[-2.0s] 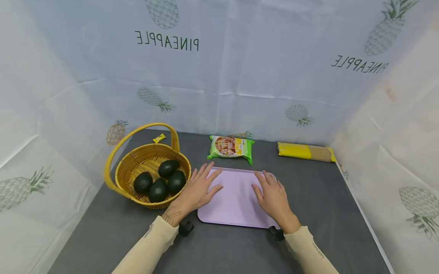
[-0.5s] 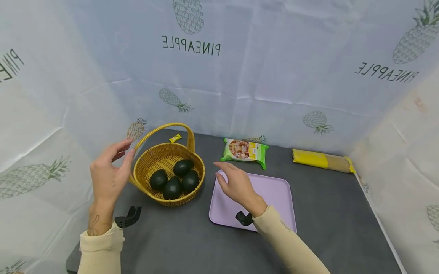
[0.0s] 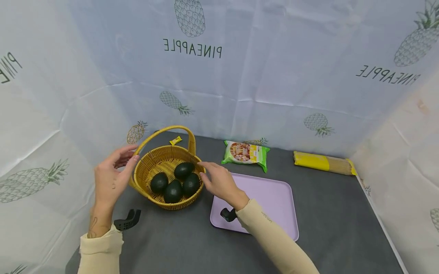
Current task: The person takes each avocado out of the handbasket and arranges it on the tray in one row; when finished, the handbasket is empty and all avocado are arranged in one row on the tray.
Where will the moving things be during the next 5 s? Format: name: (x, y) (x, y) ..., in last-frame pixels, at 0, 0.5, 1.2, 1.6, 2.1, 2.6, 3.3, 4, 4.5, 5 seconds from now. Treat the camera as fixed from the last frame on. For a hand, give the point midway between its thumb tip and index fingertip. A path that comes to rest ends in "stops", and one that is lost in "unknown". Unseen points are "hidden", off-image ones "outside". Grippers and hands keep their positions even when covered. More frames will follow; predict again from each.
dark green avocado: (191, 185) (191, 185) (188, 185) (186, 186) (185, 185) (184, 182) (193, 172) (225, 166) (229, 179) (225, 187)
right hand: (197, 170) (186, 169) (181, 184) (179, 185) (178, 185) (177, 184) (186, 171) (220, 164) (225, 177) (221, 184)

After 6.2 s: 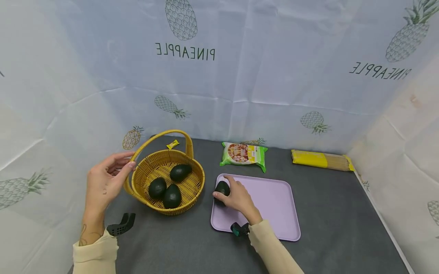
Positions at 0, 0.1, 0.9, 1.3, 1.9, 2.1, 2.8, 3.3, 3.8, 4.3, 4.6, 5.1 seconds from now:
right hand: (218, 186) (218, 183) (197, 171) (181, 171) (175, 171) (175, 171) (172, 171) (173, 175) (176, 176) (176, 174) (176, 172) (184, 165)

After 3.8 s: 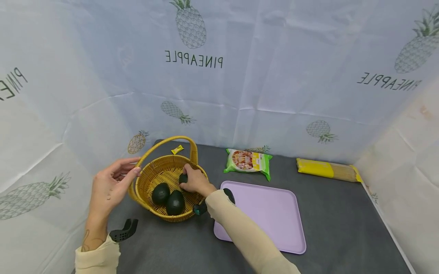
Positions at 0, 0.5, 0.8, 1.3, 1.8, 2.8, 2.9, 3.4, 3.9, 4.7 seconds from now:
dark green avocado: (185, 180) (185, 179) (185, 178) (193, 173) (212, 170) (244, 190) (244, 194) (243, 202) stops
right hand: (181, 181) (181, 179) (181, 177) (190, 171) (210, 168) (244, 187) (244, 191) (241, 200) (242, 200) (242, 188)

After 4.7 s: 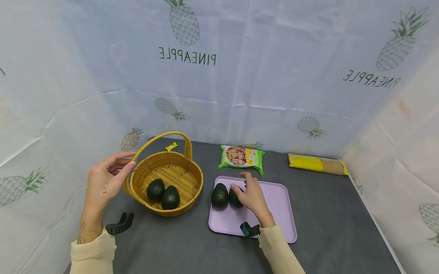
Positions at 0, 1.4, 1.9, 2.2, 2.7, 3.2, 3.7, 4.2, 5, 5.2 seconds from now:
dark green avocado: (170, 198) (170, 198) (170, 199) (169, 198) (167, 197) (168, 196) (170, 192) (181, 186) (212, 178) (222, 178)
right hand: (235, 182) (169, 180) (165, 193) (162, 195) (160, 198) (161, 198) (164, 192) (175, 184) (209, 175) (221, 174)

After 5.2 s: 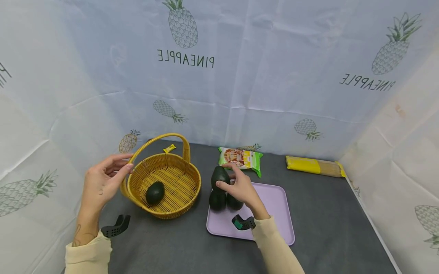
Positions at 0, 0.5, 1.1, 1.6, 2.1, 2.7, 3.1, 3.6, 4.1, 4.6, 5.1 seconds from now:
dark green avocado: (220, 180) (245, 181) (254, 197) (253, 202) stops
right hand: (219, 176) (245, 177) (255, 194) (253, 199) (253, 198) (253, 187) (228, 174) (188, 172) (167, 173) (155, 185) (147, 191)

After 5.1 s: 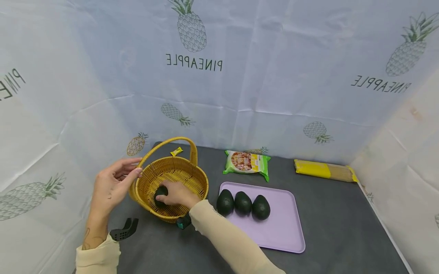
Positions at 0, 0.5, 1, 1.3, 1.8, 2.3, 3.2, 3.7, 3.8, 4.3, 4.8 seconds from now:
dark green avocado: (162, 196) (165, 199) (167, 200) (171, 195) (185, 184) (207, 175) (258, 173) (283, 189) (286, 194) (284, 203) (279, 207)
right hand: (155, 194) (158, 201) (159, 201) (163, 195) (177, 181) (201, 171) (255, 166) (281, 184) (284, 189) (282, 200) (277, 203)

